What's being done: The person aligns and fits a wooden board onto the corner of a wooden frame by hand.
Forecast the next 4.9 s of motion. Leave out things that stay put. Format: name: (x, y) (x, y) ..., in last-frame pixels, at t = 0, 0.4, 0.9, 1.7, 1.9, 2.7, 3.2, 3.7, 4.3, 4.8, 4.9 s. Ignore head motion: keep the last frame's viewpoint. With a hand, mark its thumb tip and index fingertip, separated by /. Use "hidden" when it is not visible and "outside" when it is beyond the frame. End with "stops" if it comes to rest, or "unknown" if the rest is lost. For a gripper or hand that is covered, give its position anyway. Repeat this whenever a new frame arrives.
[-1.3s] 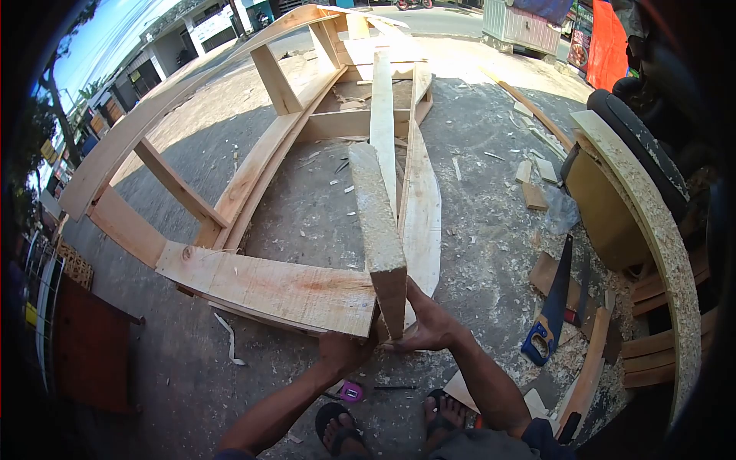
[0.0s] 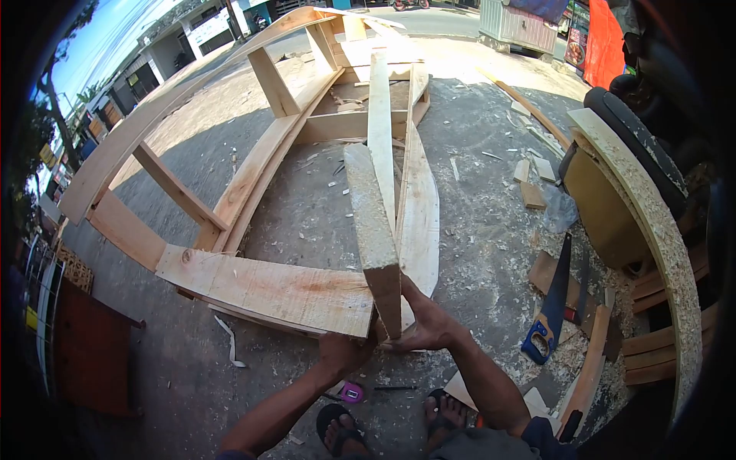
thick wooden board: (375, 232) (375, 231) hidden hidden hidden hidden (398, 238) (397, 238) (397, 238) (331, 253) (322, 257)

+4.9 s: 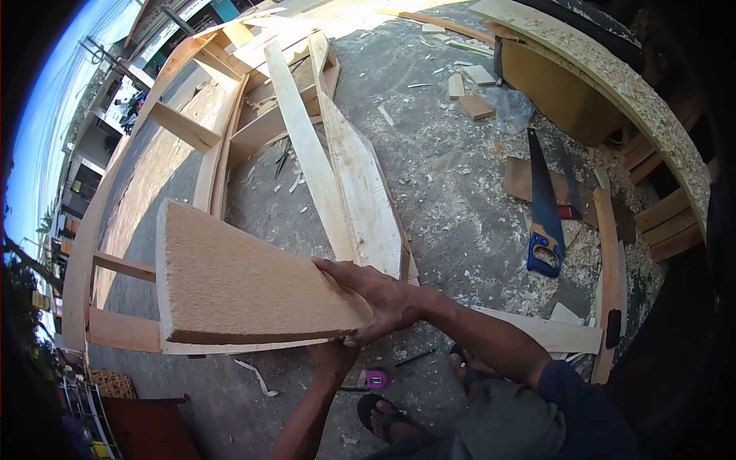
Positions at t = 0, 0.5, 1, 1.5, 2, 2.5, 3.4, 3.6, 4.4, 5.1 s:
thick wooden board: (250, 285) (268, 262) (280, 252) (268, 265) (267, 267) (266, 269) (252, 280) (251, 280) (254, 279) (296, 234)

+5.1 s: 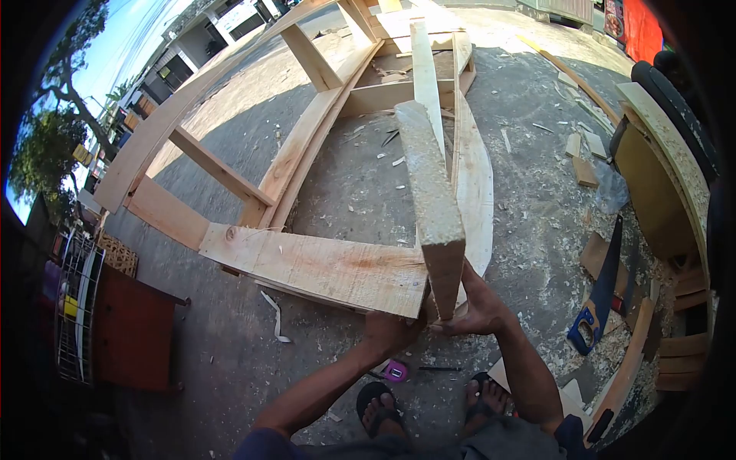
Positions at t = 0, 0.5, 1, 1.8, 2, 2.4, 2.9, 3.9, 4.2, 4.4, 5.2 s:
thick wooden board: (435, 207) (423, 209) (412, 214) (386, 223) (381, 226) (381, 226) (385, 226) (375, 230) (374, 229) (375, 229) (391, 213)

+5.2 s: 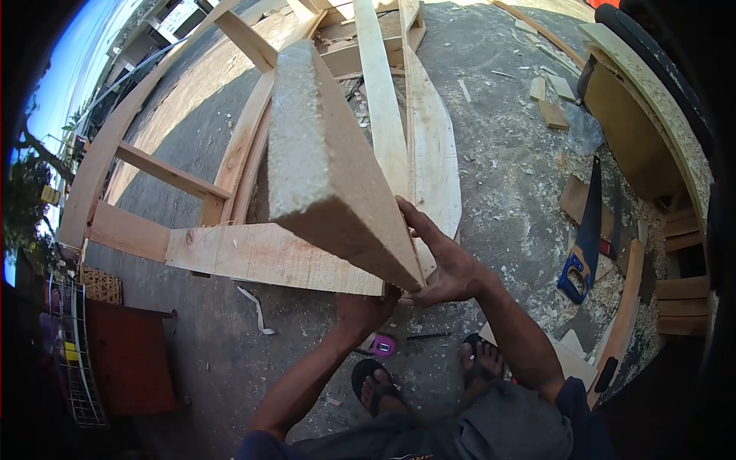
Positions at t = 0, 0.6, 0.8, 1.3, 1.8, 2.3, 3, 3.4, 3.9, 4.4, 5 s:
thick wooden board: (333, 184) (335, 184) (336, 184) (411, 161) (422, 160) (430, 166) (426, 171) (426, 172) (445, 183) (441, 168) (447, 164)
left hand: (400, 285)/(386, 260) (398, 281)/(390, 262) (398, 281)/(390, 261) (395, 285)/(387, 261) (394, 290)/(385, 264) (393, 293)/(385, 270) (392, 291)/(383, 267) (278, 435)/(251, 338) unknown
right hand: (408, 299)/(400, 193) (409, 298)/(400, 195) (407, 302)/(402, 196) (410, 302)/(407, 195) (408, 303)/(400, 202) (407, 302)/(405, 202) (409, 302)/(402, 212) (411, 301)/(404, 206) (410, 297)/(408, 241) (413, 294)/(411, 241) (419, 293)/(413, 246)

